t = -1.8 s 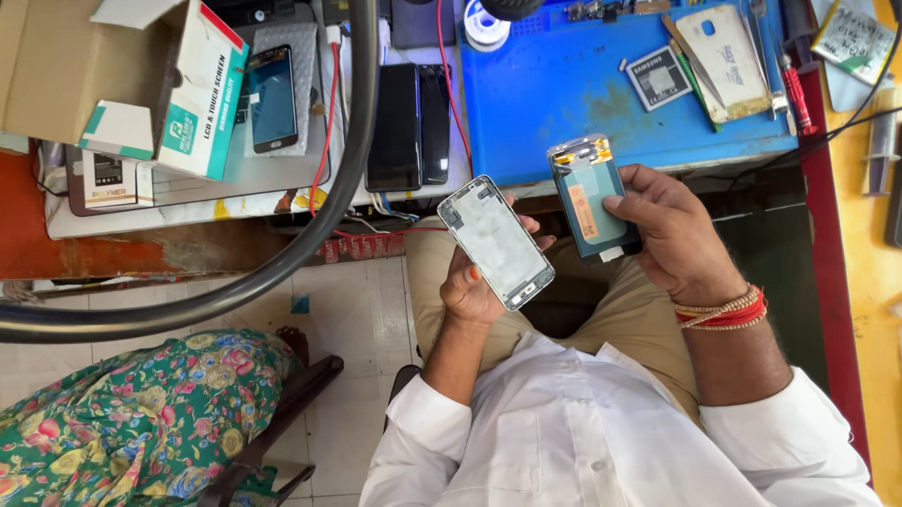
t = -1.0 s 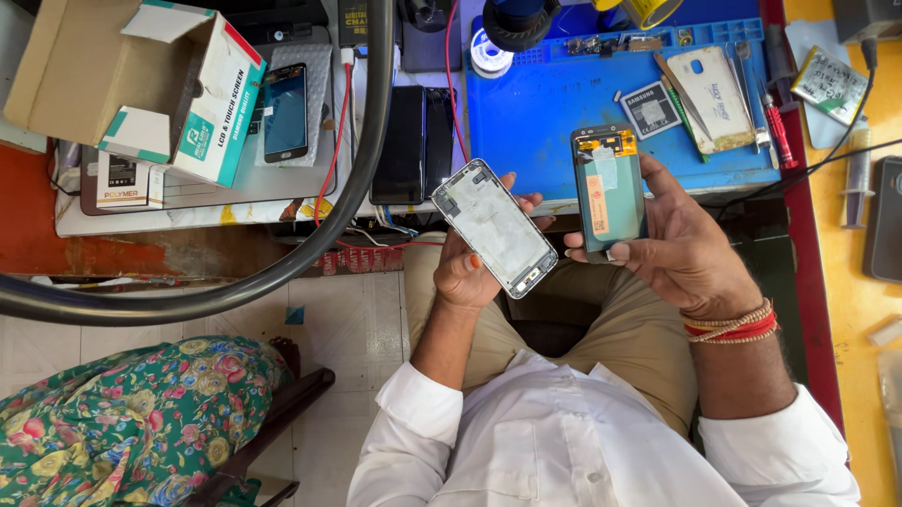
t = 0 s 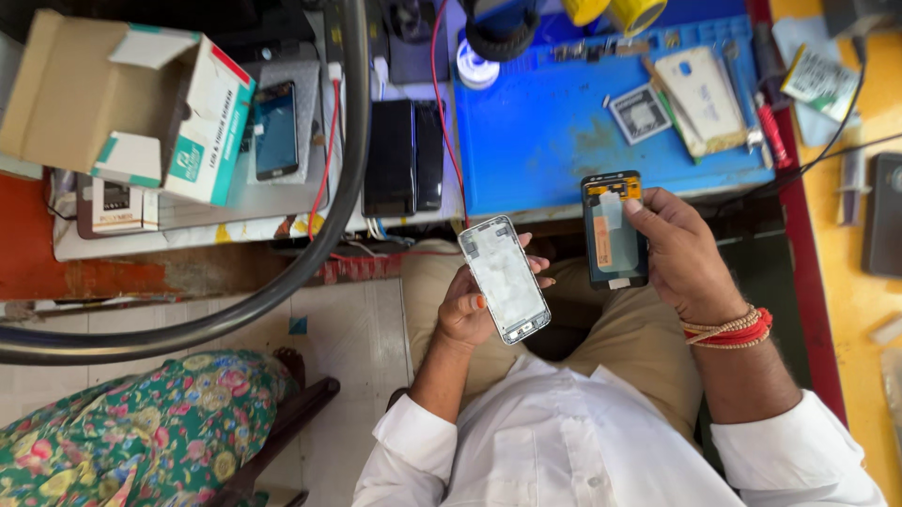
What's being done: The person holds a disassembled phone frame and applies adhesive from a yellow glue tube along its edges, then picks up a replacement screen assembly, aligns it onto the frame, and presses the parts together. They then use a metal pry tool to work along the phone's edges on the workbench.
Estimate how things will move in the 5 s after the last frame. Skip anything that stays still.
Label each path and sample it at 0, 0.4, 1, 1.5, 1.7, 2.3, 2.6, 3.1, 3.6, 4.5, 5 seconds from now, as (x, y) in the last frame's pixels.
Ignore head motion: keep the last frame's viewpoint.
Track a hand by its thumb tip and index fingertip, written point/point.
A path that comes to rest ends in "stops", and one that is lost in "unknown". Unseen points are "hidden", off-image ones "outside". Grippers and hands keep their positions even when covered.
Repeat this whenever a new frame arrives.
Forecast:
disassembled phone frame: (503, 279) (506, 308) (517, 312) (523, 314) (520, 319) (525, 324) (528, 323) (536, 321) (539, 319) (585, 296) (622, 293)
gold replacement screen assembly: (616, 230) (585, 298) (586, 317) (594, 319) (598, 317) (573, 313) (562, 315) (568, 313) (569, 313) (612, 295) (652, 300)
left hand: (481, 303)/(525, 237) (488, 329)/(526, 270) (505, 336)/(527, 272) (511, 335)/(534, 273) (505, 341)/(533, 278) (513, 340)/(529, 294) (521, 340)/(533, 297) (532, 337)/(539, 293) (536, 334)/(541, 294) (591, 309)/(592, 277) (635, 305)/(625, 279)
right hand: (629, 198)/(613, 198) (589, 267)/(574, 269) (590, 288)/(575, 287) (598, 290)/(583, 291) (602, 290)/(592, 293) (572, 285)/(591, 296) (564, 289)/(579, 297) (570, 288)/(586, 299) (570, 285)/(586, 297) (622, 265)/(620, 274) (673, 289)/(636, 270)

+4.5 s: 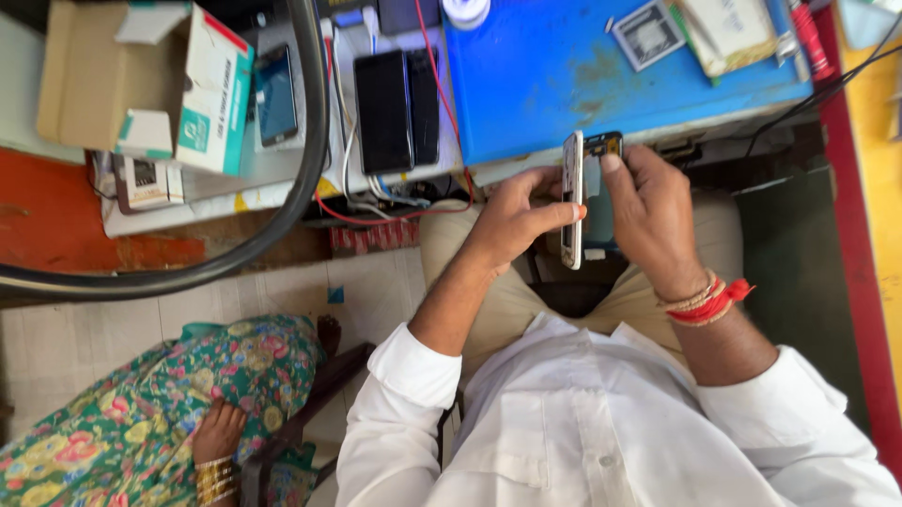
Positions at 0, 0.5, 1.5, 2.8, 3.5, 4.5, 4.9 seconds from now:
disassembled phone frame: (572, 200) (606, 186) (635, 178) (647, 187) (620, 184) (571, 214) (536, 204)
gold replacement screen assembly: (600, 194) (637, 188) (644, 184) hidden (620, 184) (571, 214) (536, 204)
left hand: (576, 211)/(582, 180) (621, 197)/(614, 173) (643, 185)/(639, 151) (670, 210)/(642, 155) (603, 203)/(633, 141) (539, 249)/(590, 168) (533, 238)/(533, 153)
right hand: (609, 156)/(610, 170) (664, 171)/(622, 155) (690, 183)/(684, 144) (690, 182)/(677, 137) (638, 194)/(655, 160) (625, 236)/(613, 232) (553, 266)/(599, 186)

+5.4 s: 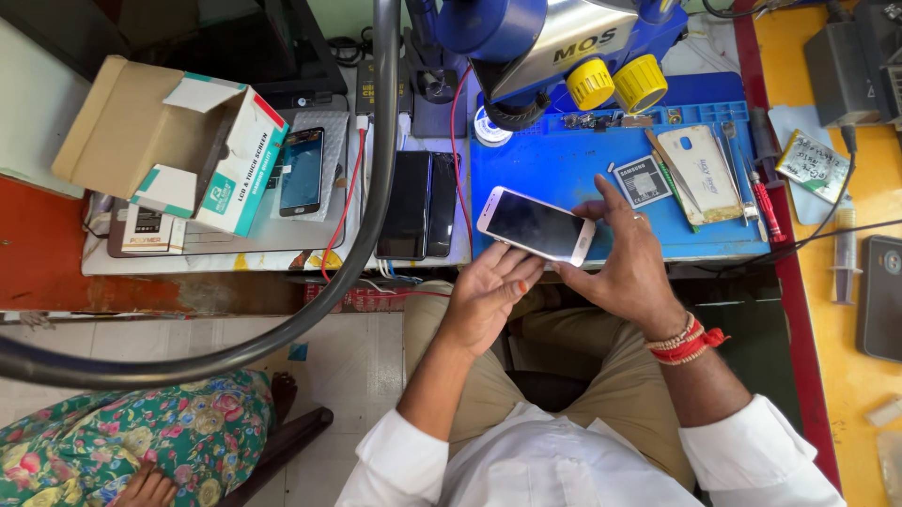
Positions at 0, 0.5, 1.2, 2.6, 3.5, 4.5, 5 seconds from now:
disassembled phone frame: (536, 227) (526, 195) (540, 210) (536, 212) (533, 212) (542, 214) (544, 214)
gold replacement screen assembly: (536, 227) (526, 195) (543, 210) (538, 212) (536, 212) (544, 214) (545, 214)
small home button: (610, 166) (610, 169) (609, 173) (573, 222) (570, 222) (608, 221) (577, 219)
left hand: (523, 283)/(523, 231) (490, 286)/(489, 250) (543, 241)/(555, 178) (523, 231)/(536, 182) (519, 231)/(536, 193) (527, 237)/(550, 191) (528, 236)/(551, 190)
right hand: (562, 266)/(602, 176) (585, 197)/(600, 148) (598, 167)/(608, 158) (571, 222)/(555, 218) (563, 220)/(550, 216) (598, 206)/(593, 197) (569, 206)/(568, 202)

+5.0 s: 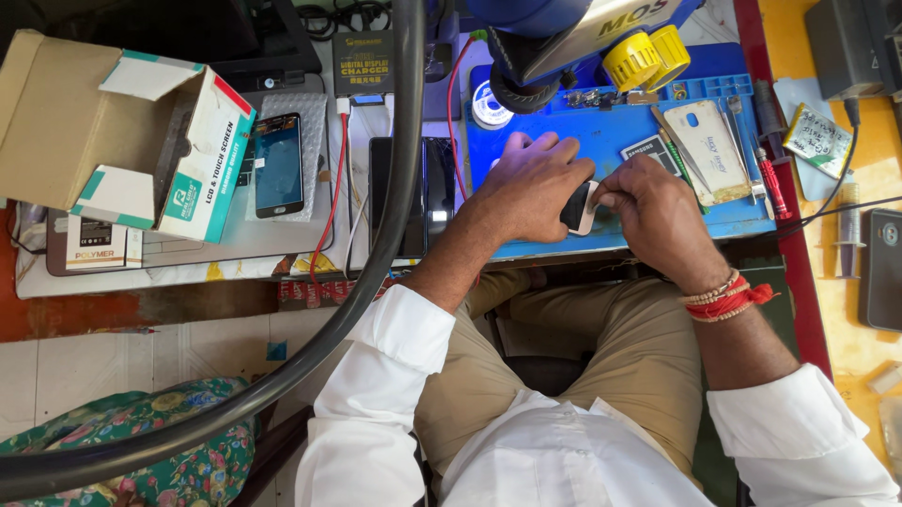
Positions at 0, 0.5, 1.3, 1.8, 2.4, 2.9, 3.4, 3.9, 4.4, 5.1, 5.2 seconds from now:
metal tweezers: (681, 148) (681, 148) (681, 148) (681, 148) (681, 148) (681, 148) (681, 148) (681, 148) (682, 119) (702, 119) (711, 110)
right hand: (605, 198)/(604, 194) (598, 198)/(600, 198) (592, 206)/(596, 198) (593, 206)/(602, 198) (597, 214)/(584, 208) (630, 189)/(628, 181) (670, 153)/(685, 148) (690, 141)/(700, 132) (695, 144)/(697, 146) (695, 130)/(700, 130) (700, 127)/(695, 127)

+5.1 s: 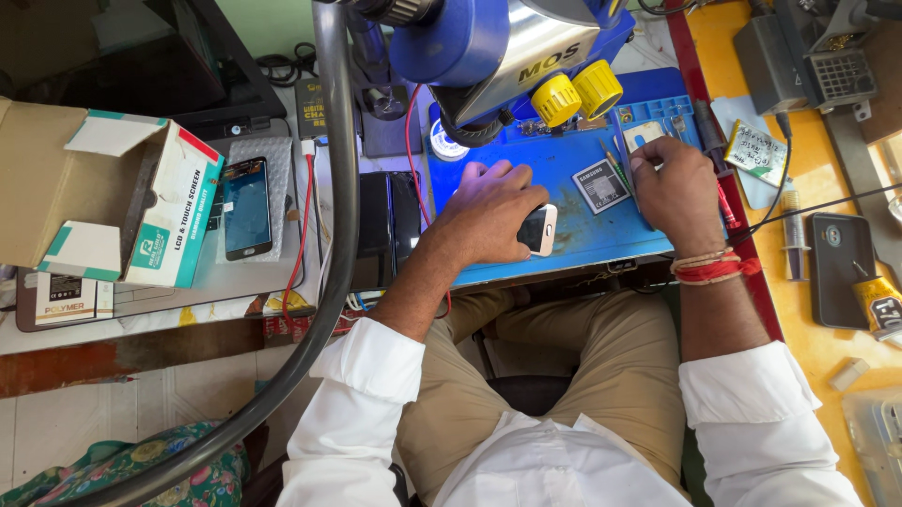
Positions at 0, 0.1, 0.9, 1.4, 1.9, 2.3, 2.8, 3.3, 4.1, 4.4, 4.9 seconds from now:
disassembled phone frame: (533, 228) (533, 228) (540, 225) (553, 221) stops
gold replacement screen assembly: (533, 228) (533, 228) (540, 225) (553, 221) stops
metal tweezers: (623, 155) (630, 146) (646, 228) (670, 238) (664, 237) (665, 234) (650, 221) (636, 210) (621, 192) (616, 191) (605, 188)
small home button: (548, 230) (549, 229) (559, 228) (572, 224) (572, 224) (572, 224) (567, 221) (564, 222) (564, 221) (563, 222) hidden
left hand: (521, 258)/(544, 205) (522, 259)/(545, 206) (531, 253)/(553, 201) (544, 251)/(566, 201) (542, 253)/(568, 200) (544, 256)/(566, 202) (540, 254)/(561, 204) (537, 252)/(554, 204) stops
right hand: (636, 156)/(642, 156) (640, 153)/(636, 154) (615, 234)/(637, 224) (616, 245)/(642, 241) (614, 244)/(640, 240) (618, 243)/(646, 236) (600, 232)/(626, 219) (600, 216)/(611, 209) (588, 199)/(607, 191) (584, 201)/(602, 192) (578, 201)/(595, 189)

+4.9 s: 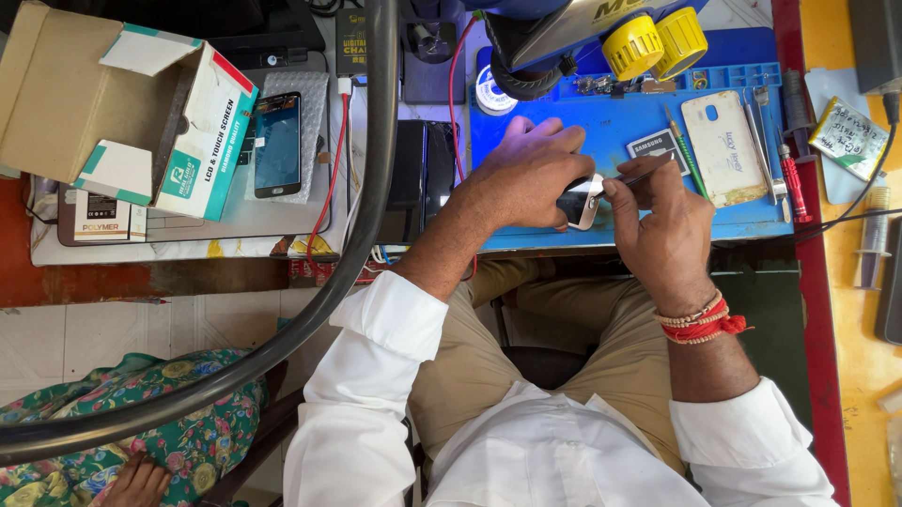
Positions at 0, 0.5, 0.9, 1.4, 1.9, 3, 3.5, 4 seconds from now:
metal tweezers: (634, 176) (617, 176) (621, 176) (628, 168) (643, 169) (671, 230) (664, 230) (663, 236)
left hand: (558, 232)/(580, 182) (556, 232)/(580, 180) (557, 231)/(576, 180) (556, 229)/(577, 179) (557, 227)/(573, 182) (562, 235)/(600, 179) stops
right hand: (609, 182)/(630, 170) (594, 189)/(616, 184) (593, 185)/(619, 177) (597, 179)/(623, 170) (614, 172)/(633, 166) (657, 216)/(682, 220) (652, 217)/(675, 225) (649, 224)/(672, 231)

